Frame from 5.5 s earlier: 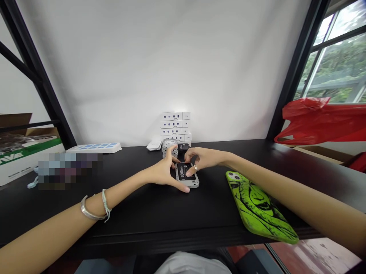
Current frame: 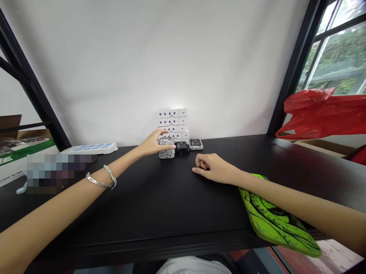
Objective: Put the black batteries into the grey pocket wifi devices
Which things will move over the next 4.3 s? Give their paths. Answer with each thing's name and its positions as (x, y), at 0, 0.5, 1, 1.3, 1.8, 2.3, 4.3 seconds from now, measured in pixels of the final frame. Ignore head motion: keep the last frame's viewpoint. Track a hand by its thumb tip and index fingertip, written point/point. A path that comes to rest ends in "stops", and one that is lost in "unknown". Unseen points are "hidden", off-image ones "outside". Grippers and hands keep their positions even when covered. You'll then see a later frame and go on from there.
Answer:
grey pocket wifi device: (166, 142) (167, 142) (166, 142) (173, 170) (179, 177) (181, 178) hidden
black 3000mAh battery: (182, 145) (182, 145) (182, 145) (183, 146) (182, 154) (180, 175) hidden
left hand: (175, 147)/(170, 133) (175, 148)/(170, 133) (173, 150)/(169, 131) (180, 185)/(181, 147) (175, 198)/(175, 151) (180, 196)/(174, 149) (175, 157)/(172, 132)
right hand: (193, 170)/(202, 170) (196, 164)/(205, 165) (189, 150)/(188, 144) (184, 154)/(183, 149) (188, 164)/(182, 146) (192, 199)/(176, 168) (182, 156)/(181, 148)

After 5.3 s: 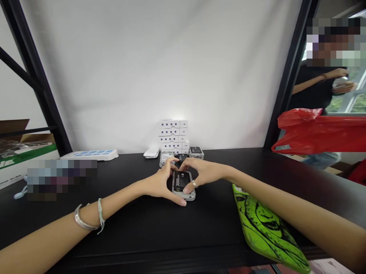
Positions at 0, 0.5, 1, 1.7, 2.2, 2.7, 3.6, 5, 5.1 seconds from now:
grey pocket wifi device: (184, 186) (185, 185) (189, 183) (196, 149) hidden hidden (195, 149) stops
grey pocket wifi device: (166, 156) (166, 156) (166, 156) (166, 158) (179, 184) (179, 182) (179, 180) (205, 171) (205, 171)
grey pocket wifi device: hidden hidden hidden hidden (165, 160) (165, 160) hidden (176, 184) (177, 183)
black 3000mAh battery: (182, 181) (184, 178) (187, 180) (195, 147) hidden hidden (195, 148) stops
black 3000mAh battery: (182, 157) (182, 157) (182, 157) (182, 157) (183, 158) (185, 160) (179, 179) (205, 166) (205, 166)
left hand: (183, 204)/(180, 160) (185, 206)/(180, 161) (187, 197)/(178, 159) (171, 166)/(170, 147) (182, 202)/(183, 164) (184, 200)/(180, 163) (184, 195)/(174, 155) (177, 205)/(180, 163) (174, 204)/(178, 163)
right hand: (187, 193)/(180, 173) (187, 180)/(179, 169) (199, 200)/(177, 170) (196, 157)/(192, 143) (183, 167)/(184, 164) (185, 169)/(184, 158) (189, 203)/(172, 165) (184, 168)/(184, 161) (183, 170)/(183, 161)

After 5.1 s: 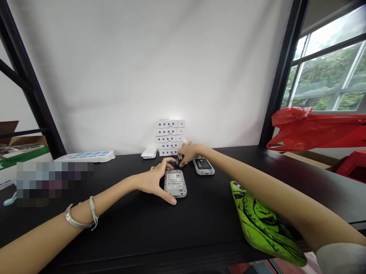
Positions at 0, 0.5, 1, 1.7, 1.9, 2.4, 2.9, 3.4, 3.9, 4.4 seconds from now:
grey pocket wifi device: (193, 149) (193, 149) (193, 149) (193, 149) (193, 149) (193, 149) (200, 149) (180, 180) stops
grey pocket wifi device: (176, 183) (177, 183) (178, 180) (183, 183) (200, 165) stops
black 3000mAh battery: (192, 148) (192, 148) (192, 148) (192, 148) (192, 148) (192, 148) (200, 147) (180, 177) (179, 177) (184, 152)
black 3000mAh battery: (180, 161) (176, 166) (178, 176) (183, 180) (201, 163) stops
left hand: (173, 205)/(176, 163) (176, 199)/(170, 154) (178, 197)/(169, 153) (180, 193)/(172, 155) (170, 164)/(168, 153) (167, 171)/(174, 161) (168, 170)/(173, 162) (178, 197)/(172, 155) (179, 195)/(172, 155) (178, 194)/(169, 155)
right hand: (182, 170)/(181, 161) (179, 177)/(172, 157) (180, 187)/(174, 173) (192, 199)/(174, 169) (208, 179)/(193, 158) (199, 158)/(195, 147) (199, 156)/(194, 137) (184, 194)/(174, 171) (185, 193)/(178, 171) (181, 153)/(180, 150)

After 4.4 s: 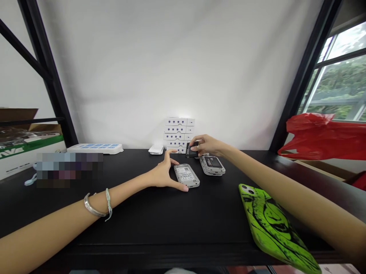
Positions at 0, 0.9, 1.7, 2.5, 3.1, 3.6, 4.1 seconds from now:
grey pocket wifi device: (186, 176) (186, 175) (172, 158) stops
grey pocket wifi device: (213, 164) (213, 164) (212, 164) (194, 171) (194, 170) (193, 170) (191, 167)
black 3000mAh battery: (192, 150) (186, 157) stops
black 3000mAh battery: (213, 161) (213, 161) (212, 162) (195, 176) (196, 181) (196, 181) hidden
left hand: (185, 190)/(177, 152) (186, 190)/(180, 154) (172, 165)/(167, 141) (193, 198)/(192, 159) (193, 197)/(188, 157) (190, 195)/(186, 160) (188, 190)/(184, 160)
right hand: (190, 150)/(189, 148) (181, 165)/(189, 163) (219, 175)/(205, 153) (200, 195)/(193, 170) (195, 196)/(193, 173) (195, 187)/(195, 172) unknown

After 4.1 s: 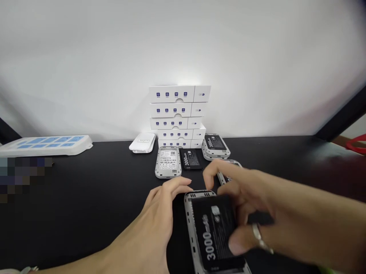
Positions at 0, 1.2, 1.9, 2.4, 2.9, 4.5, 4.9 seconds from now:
grey pocket wifi device: (230, 170) (230, 170) (230, 170) (233, 174) (224, 196) (204, 221) (204, 221)
grey pocket wifi device: (212, 236) (214, 240) (166, 161) (168, 169) stops
black 3000mAh battery: (233, 170) (233, 170) (233, 170) (241, 186) (244, 235) outside outside
left hand: outside/(189, 181) outside/(192, 188) (166, 173)/(162, 143) (167, 179)/(174, 144) outside/(195, 189) outside/(196, 196) outside/(196, 196)

